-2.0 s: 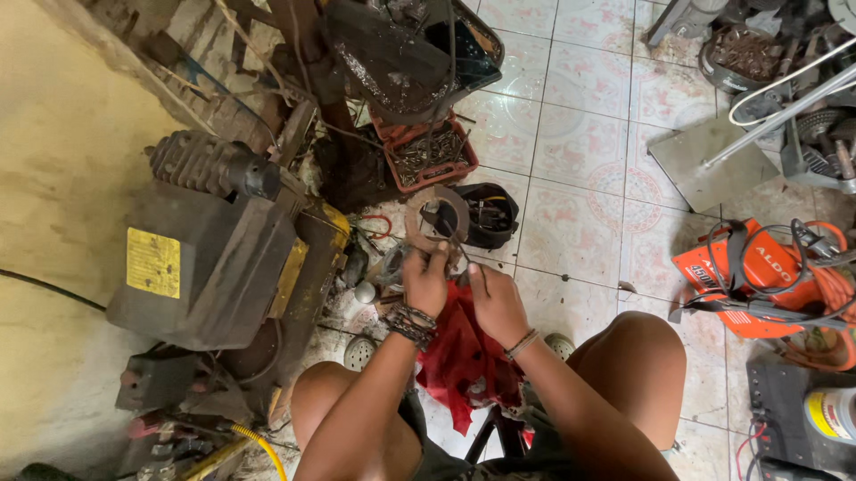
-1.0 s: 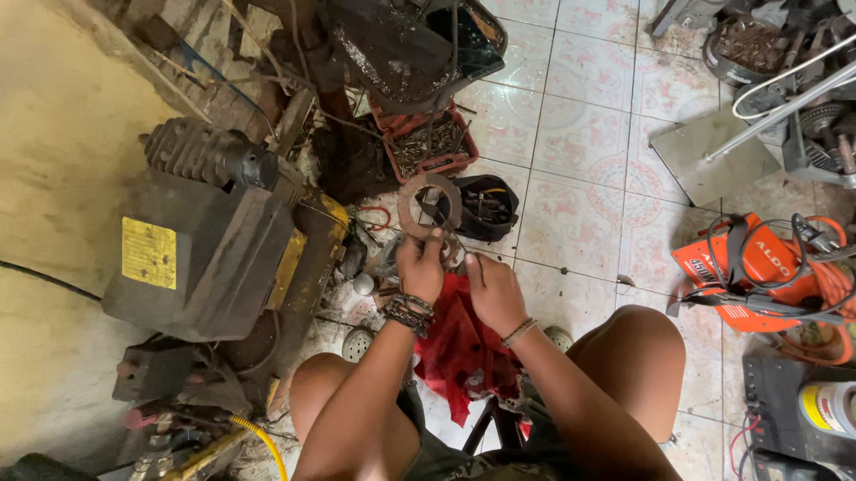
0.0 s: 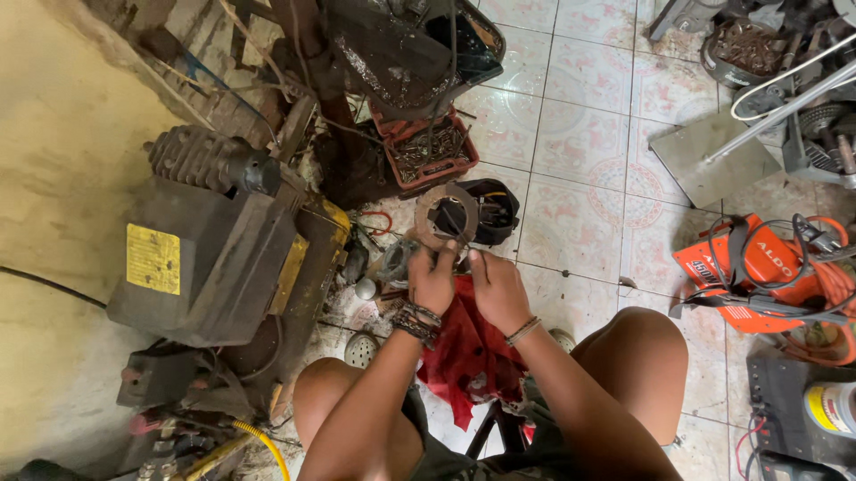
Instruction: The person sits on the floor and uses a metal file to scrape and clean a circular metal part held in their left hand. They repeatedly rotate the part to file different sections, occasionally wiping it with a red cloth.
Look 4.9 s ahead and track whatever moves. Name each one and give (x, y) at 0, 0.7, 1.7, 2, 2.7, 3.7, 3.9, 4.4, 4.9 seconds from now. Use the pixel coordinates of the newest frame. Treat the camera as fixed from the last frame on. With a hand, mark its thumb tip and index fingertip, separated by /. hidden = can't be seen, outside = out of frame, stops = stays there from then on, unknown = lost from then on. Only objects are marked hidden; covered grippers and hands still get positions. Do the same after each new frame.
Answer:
rusty flat metal ring: (447, 218) (442, 211) (438, 202) (448, 197) (483, 213) (464, 216) (460, 217) (453, 234) (450, 250)
thin metal file: (471, 249) (466, 239) (471, 242) (481, 243) (532, 264) (496, 256) (490, 252) (510, 294) (490, 309)
left hand: (446, 236)/(454, 238) (443, 235)/(452, 239) (446, 225)/(449, 233) (452, 226)/(458, 239) (479, 227)/(482, 239) (463, 240)/(470, 252) (462, 244)/(467, 253) (455, 264)/(460, 267) (452, 276)/(462, 284)
right hand: (474, 253)/(473, 275) (470, 244)/(469, 269) (478, 249)/(470, 270) (489, 249)/(483, 275) (539, 266)/(521, 243) (508, 285)/(497, 251) (505, 287)/(494, 251) (519, 316)/(511, 282) (506, 333)/(490, 303)

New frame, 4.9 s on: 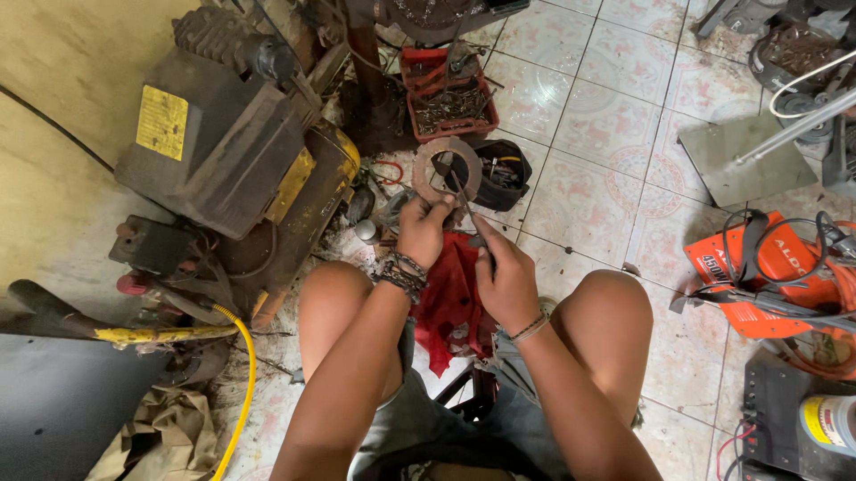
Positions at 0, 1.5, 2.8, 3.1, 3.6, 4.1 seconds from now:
rusty flat metal ring: (447, 172) (468, 171) (459, 173) (468, 174) (472, 178) (439, 158)
thin metal file: (473, 219) (489, 206) (484, 211) (490, 206) (489, 204) (481, 212)
left hand: (445, 199)/(455, 210) (466, 200)/(473, 205) (459, 201)/(469, 205) (468, 199)/(476, 196) (470, 205)/(477, 210) (438, 186)/(452, 199)
right hand: (486, 246)/(474, 212) (503, 239)/(490, 202) (500, 242)/(486, 205) (503, 239)/(491, 205) (501, 235)/(491, 198) (503, 249)/(486, 216)

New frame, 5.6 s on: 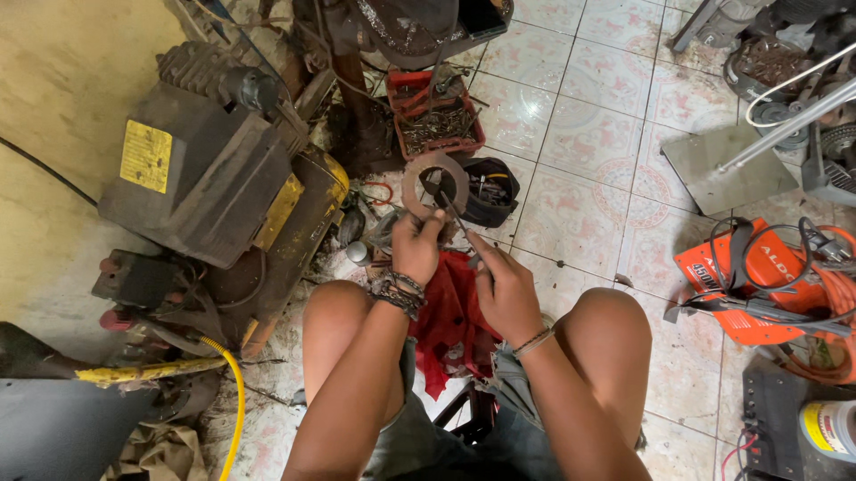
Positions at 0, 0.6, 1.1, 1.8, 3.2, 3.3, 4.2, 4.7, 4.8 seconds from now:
rusty flat metal ring: (436, 186) (433, 189) (429, 186) (441, 193) (449, 192) (445, 188) (424, 187) (445, 201) (447, 202)
left hand: (433, 216)/(442, 230) (432, 214)/(435, 241) (427, 212)/(436, 234) (442, 221)/(448, 239) (445, 207)/(447, 219) (433, 212)/(440, 225) (422, 211)/(430, 220) (443, 224)/(450, 239) (447, 228)/(452, 242)

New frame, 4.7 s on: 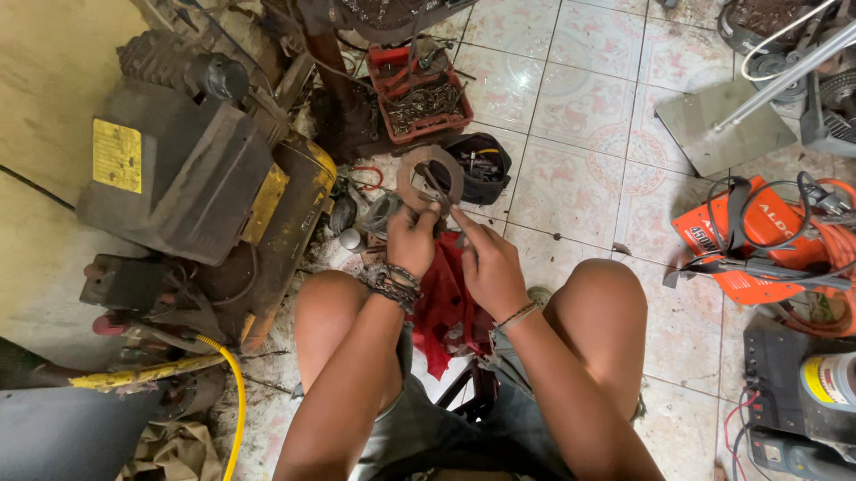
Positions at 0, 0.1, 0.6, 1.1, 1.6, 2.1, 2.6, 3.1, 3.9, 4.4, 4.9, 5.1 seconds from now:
rusty flat metal ring: (431, 180) (433, 181) (438, 180) (384, 164) (400, 155) (385, 156) (403, 171) (406, 173) (343, 163) (414, 188) (399, 175) (407, 174)
thin metal file: (449, 206) (451, 204) (455, 203) (447, 220) (455, 213) (444, 214) (437, 214) (439, 213) (435, 222) (440, 217) stops
left hand: (431, 204)/(439, 219) (435, 208)/(441, 222) (438, 207)/(446, 214) (397, 189)/(403, 188) (409, 188)/(416, 194) (394, 186)/(403, 192) (405, 200)/(417, 208) (415, 202)/(423, 209) (349, 193)/(365, 200) (407, 204)/(411, 194) (404, 203)/(416, 206) (408, 203)/(420, 208)
right hand: (471, 242)/(452, 207) (475, 242)/(454, 207) (477, 242)/(455, 204) (475, 254)/(449, 222) (483, 246)/(462, 219) (473, 247)/(451, 221) (465, 247)/(442, 219) (467, 245)/(444, 216) (467, 253)/(443, 226) (468, 248)/(445, 223) (468, 248)/(449, 217) (470, 247)/(451, 217)

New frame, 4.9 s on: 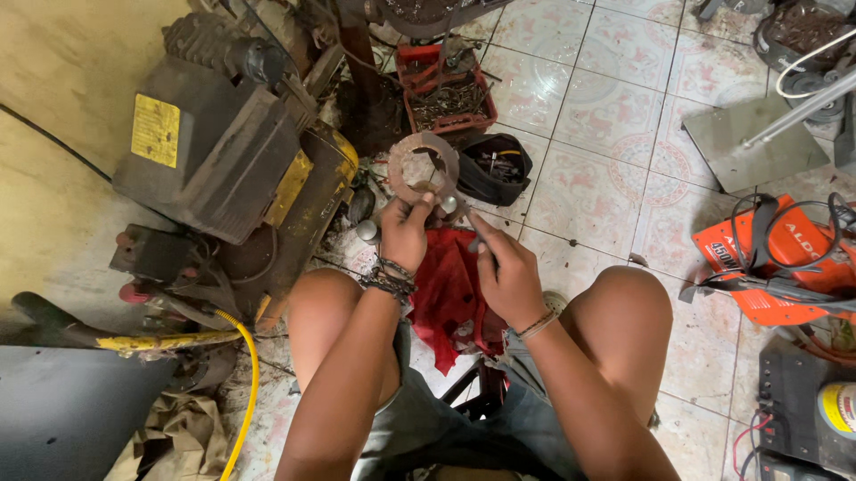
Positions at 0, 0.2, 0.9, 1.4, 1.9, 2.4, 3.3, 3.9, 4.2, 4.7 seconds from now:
rusty flat metal ring: (423, 168) (430, 168) (437, 172) (449, 178) (413, 155) (439, 160) (426, 159) (415, 160) (394, 155) (413, 153)
thin metal file: (464, 208) (465, 208) (463, 208) (464, 200) (464, 210) (491, 201) (464, 207) (458, 211) (456, 216) (465, 214)
left hand: (425, 196)/(437, 201) (430, 197)/(441, 202) (441, 197)/(452, 206) (446, 209)/(453, 208) (419, 185)/(426, 183) (430, 185)/(438, 202) (432, 187)/(443, 199) (423, 188)/(434, 199) (407, 183)/(410, 177) (422, 182)/(430, 192)
right hand: (487, 243)/(472, 211) (490, 243)/(473, 212) (487, 244)/(470, 214) (484, 235)/(467, 201) (492, 244)/(471, 213) (508, 233)/(495, 201) (491, 244)/(469, 214) (485, 245)/(462, 216) (484, 248)/(458, 220) (490, 247)/(473, 219)

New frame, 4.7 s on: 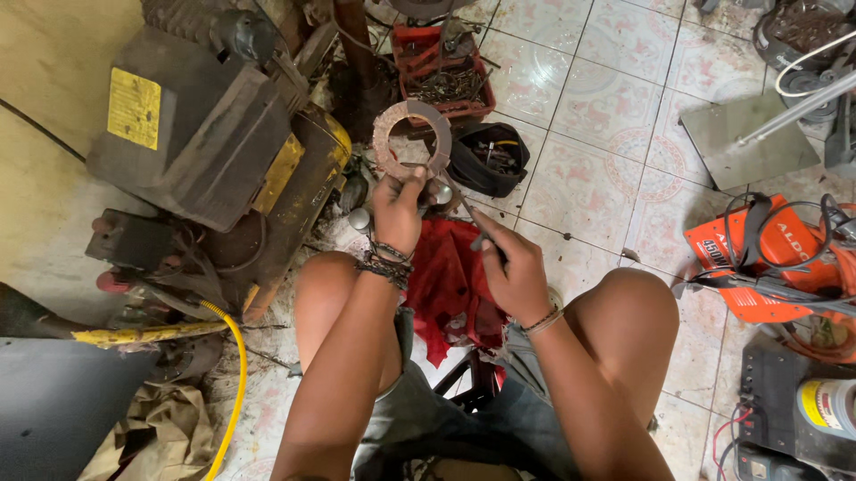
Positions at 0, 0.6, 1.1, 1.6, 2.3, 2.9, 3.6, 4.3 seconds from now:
rusty flat metal ring: (412, 140) (423, 145) (420, 143) (430, 148) (437, 152) (472, 172) (449, 159) (443, 155)
thin metal file: (465, 207) (466, 203) (469, 208) (474, 202) (472, 200) (485, 192) (481, 196) (474, 200)
left hand: (421, 171)/(429, 182) (431, 174)/(443, 187) (424, 174)/(440, 187) (428, 176)/(434, 199) (436, 181)/(436, 205) (466, 195)/(462, 219) (442, 186)/(445, 212) (445, 185)/(455, 199)
right hand: (490, 242)/(474, 212) (494, 240)/(475, 209) (494, 240)/(478, 209) (498, 236)/(482, 207) (498, 235)/(478, 206) (503, 225)/(490, 189) (499, 231)/(486, 199) (495, 237)/(482, 204)

